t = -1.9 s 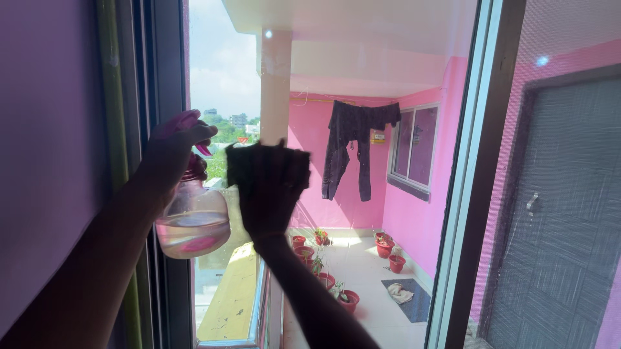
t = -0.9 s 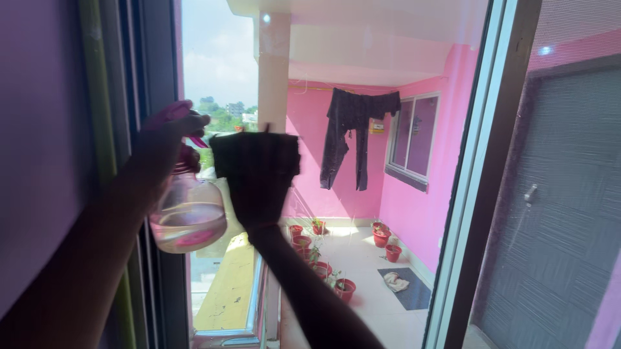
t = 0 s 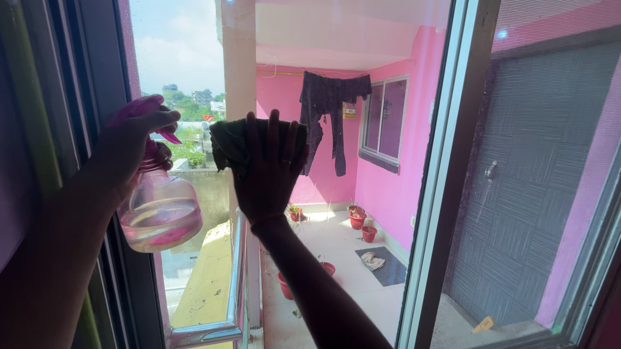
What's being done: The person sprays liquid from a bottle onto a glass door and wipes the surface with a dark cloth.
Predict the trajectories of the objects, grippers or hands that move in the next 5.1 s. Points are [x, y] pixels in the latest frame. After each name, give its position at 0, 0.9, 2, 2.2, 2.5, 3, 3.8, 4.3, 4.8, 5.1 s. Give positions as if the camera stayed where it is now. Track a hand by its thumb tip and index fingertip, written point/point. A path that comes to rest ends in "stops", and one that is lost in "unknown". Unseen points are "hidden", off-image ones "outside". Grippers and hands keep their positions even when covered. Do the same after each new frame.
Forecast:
clear spray bottle with pink trigger: [158, 186] [166, 201] [174, 211] [170, 215] [185, 209] [204, 212] [202, 206] [203, 209] [202, 213] [196, 219]
dark green cloth: [258, 144] [255, 166] [245, 166] [220, 179] [275, 163] [256, 164] [299, 135] [288, 117] [291, 121] [274, 132]
left hand: [171, 119]/[162, 100] [182, 131]/[180, 114] [180, 135]/[176, 117] [176, 142]/[173, 126] [195, 138]/[193, 121] [217, 132]/[217, 114] [216, 124]/[220, 117] [214, 130]/[219, 126] [215, 131]/[220, 130] [207, 140]/[208, 131]
right hand: [232, 156]/[250, 115] [244, 180]/[255, 144] [221, 173]/[230, 151] [181, 203]/[183, 166] [257, 170]/[261, 155] [229, 171]/[229, 148] [274, 138]/[284, 113] [273, 127]/[275, 99] [269, 135]/[291, 96] [261, 145]/[271, 104]

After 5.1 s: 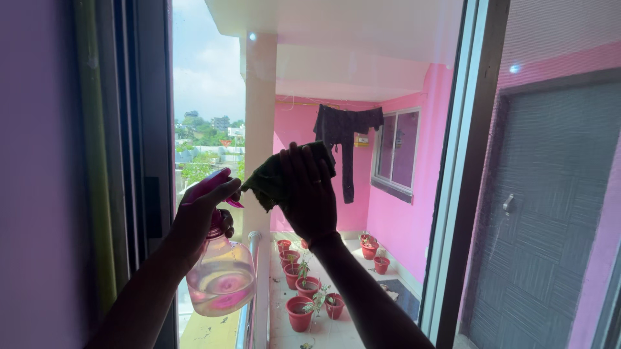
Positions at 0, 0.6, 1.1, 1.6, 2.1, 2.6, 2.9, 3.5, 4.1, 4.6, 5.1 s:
clear spray bottle with pink trigger: [219, 254] [245, 256] [244, 256] [258, 250] [264, 247] [270, 250] [269, 248] [264, 252] [262, 258] [269, 251] [276, 235]
dark green cloth: [290, 174] [351, 175] [302, 172] [366, 166] [313, 171] [384, 190] [320, 165] [390, 172] [334, 157] [380, 152] [356, 137]
left hand: [233, 183]/[233, 173] [258, 188]/[258, 182] [258, 186]/[261, 187] [272, 185]/[272, 173] [278, 181]/[277, 170] [285, 184]/[285, 178] [282, 184]/[283, 176] [281, 187]/[278, 174] [279, 192]/[280, 186] [287, 184]/[282, 167] [296, 166]/[296, 166]
right hand: [279, 184]/[289, 150] [329, 180]/[358, 154] [281, 189]/[293, 153] [347, 175]/[377, 145] [292, 187]/[304, 151] [366, 197]/[394, 166] [303, 179]/[326, 143] [367, 179]/[401, 151] [323, 172]/[333, 135] [362, 158]/[392, 130] [341, 155]/[352, 115]

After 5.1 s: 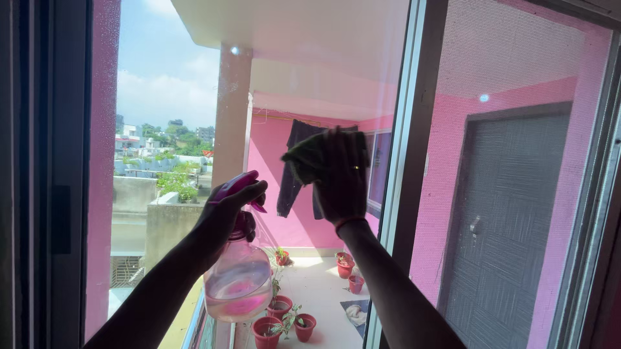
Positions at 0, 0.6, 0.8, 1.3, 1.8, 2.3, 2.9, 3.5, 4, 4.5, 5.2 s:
clear spray bottle with pink trigger: [238, 256] [250, 244] [258, 243] [260, 241] [251, 261] [286, 278] [306, 291] [263, 283] [257, 270] [265, 282] [253, 295]
dark green cloth: [326, 156] [313, 156] [318, 155] [353, 146] [334, 175] [363, 245] [360, 262] [302, 201] [374, 193] [316, 204] [355, 209]
left hand: [262, 184]/[263, 183] [272, 175]/[274, 180] [280, 174]/[281, 172] [279, 175]/[279, 167] [268, 195]/[268, 185] [310, 211]/[313, 216] [335, 229]/[331, 223] [281, 217]/[283, 216] [277, 205]/[273, 189] [287, 221]/[286, 218] [271, 244]/[272, 219]
right hand: [312, 173]/[323, 134] [301, 177]/[320, 132] [303, 173]/[313, 133] [338, 157]/[369, 126] [324, 185]/[336, 153] [344, 251]/[365, 224] [348, 267]/[368, 239] [282, 213]/[294, 182] [367, 200]/[385, 172] [294, 221]/[304, 188] [343, 214]/[355, 188]

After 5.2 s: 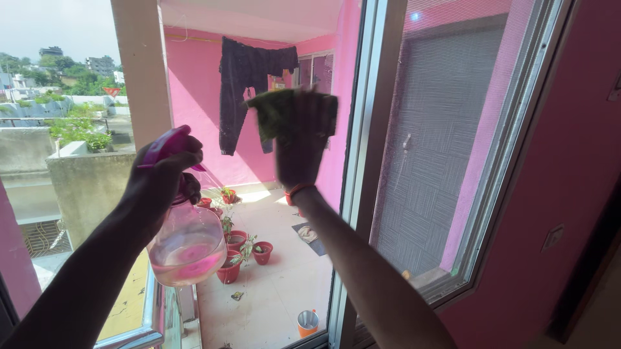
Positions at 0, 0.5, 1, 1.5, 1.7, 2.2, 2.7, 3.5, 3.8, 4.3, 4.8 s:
clear spray bottle with pink trigger: [183, 216] [168, 220] [149, 227] [163, 226] [162, 229] [146, 243] [161, 258] [181, 286] [171, 297] [173, 316] outside
dark green cloth: [293, 114] [268, 127] [288, 132] [273, 136] [311, 146] [207, 181] [307, 179] [308, 198] [297, 196] [245, 224] [298, 220]
left hand: [196, 158]/[195, 132] [185, 164]/[185, 155] [163, 164]/[161, 141] [178, 164]/[171, 162] [176, 166]/[171, 159] [158, 180]/[157, 174] [176, 191]/[172, 191] [194, 228]/[189, 228] [186, 240]/[180, 242] [190, 258]/[185, 258] [223, 287]/[219, 291]
right hand: [280, 123]/[291, 88] [250, 144]/[254, 119] [272, 138]/[286, 107] [255, 147]/[265, 124] [301, 152]/[316, 120] [182, 201]/[191, 163] [289, 181]/[311, 156] [286, 200]/[311, 177] [281, 194]/[300, 174] [228, 234]/[234, 206] [284, 223]/[306, 194]

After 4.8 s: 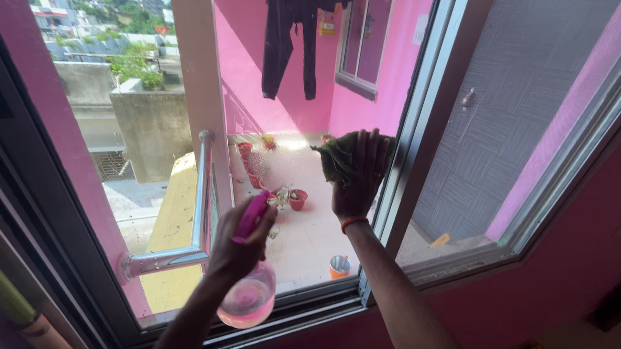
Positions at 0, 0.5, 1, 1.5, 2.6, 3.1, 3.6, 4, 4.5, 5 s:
clear spray bottle with pink trigger: [248, 269] [258, 265] [217, 255] [232, 247] [217, 251] [222, 260] [230, 260] [235, 262] [218, 258] [205, 246]
dark green cloth: [354, 158] [355, 164] [254, 166] [349, 161] [336, 156] [256, 164] [343, 159] [264, 187] [327, 161] [250, 138]
left hand: [277, 211]/[273, 215] [278, 210]/[275, 210] [234, 207]/[230, 205] [250, 198]/[244, 199] [230, 209]/[227, 201] [230, 216]/[228, 206] [242, 219]/[239, 210] [242, 218]/[240, 213] [227, 217]/[223, 210] [211, 202]/[207, 196]
right hand: [339, 160]/[366, 131] [342, 168]/[362, 140] [238, 182]/[249, 149] [331, 165]/[349, 139] [318, 153]/[342, 131] [239, 173]/[257, 141] [324, 156]/[355, 135] [248, 198]/[266, 168] [307, 160]/[332, 137] [234, 148]/[252, 115]

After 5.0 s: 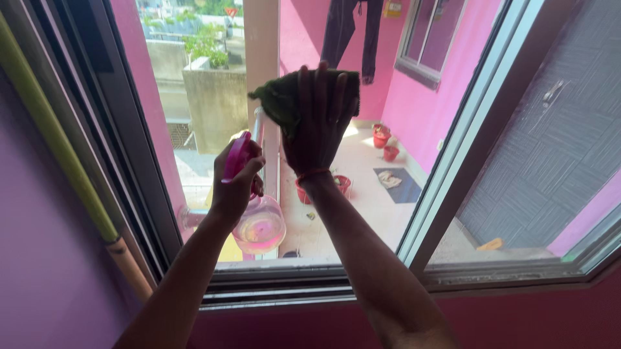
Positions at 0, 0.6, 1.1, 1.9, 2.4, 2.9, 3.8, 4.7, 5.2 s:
clear spray bottle with pink trigger: [254, 200] [260, 180] [259, 168] [257, 166] [255, 172] [230, 181] [164, 217] [125, 215] [94, 217]
dark green cloth: [306, 99] [397, 98] [309, 73] [305, 120] [410, 131] [280, 145] [226, 156] [157, 141] [116, 84]
left hand: [263, 160]/[259, 153] [272, 140]/[269, 133] [267, 124]/[266, 118] [265, 118]/[265, 117] [268, 127]/[265, 126] [242, 131]/[240, 134] [173, 161]/[169, 163] [129, 155]/[126, 138] [98, 154]/[97, 156]
right hand: [288, 108]/[310, 74] [374, 92]/[410, 69] [299, 82]/[307, 43] [279, 127]/[286, 100] [391, 129]/[417, 106] [265, 153]/[269, 126] [214, 165]/[205, 139] [137, 160]/[127, 125] [103, 106]/[81, 59]

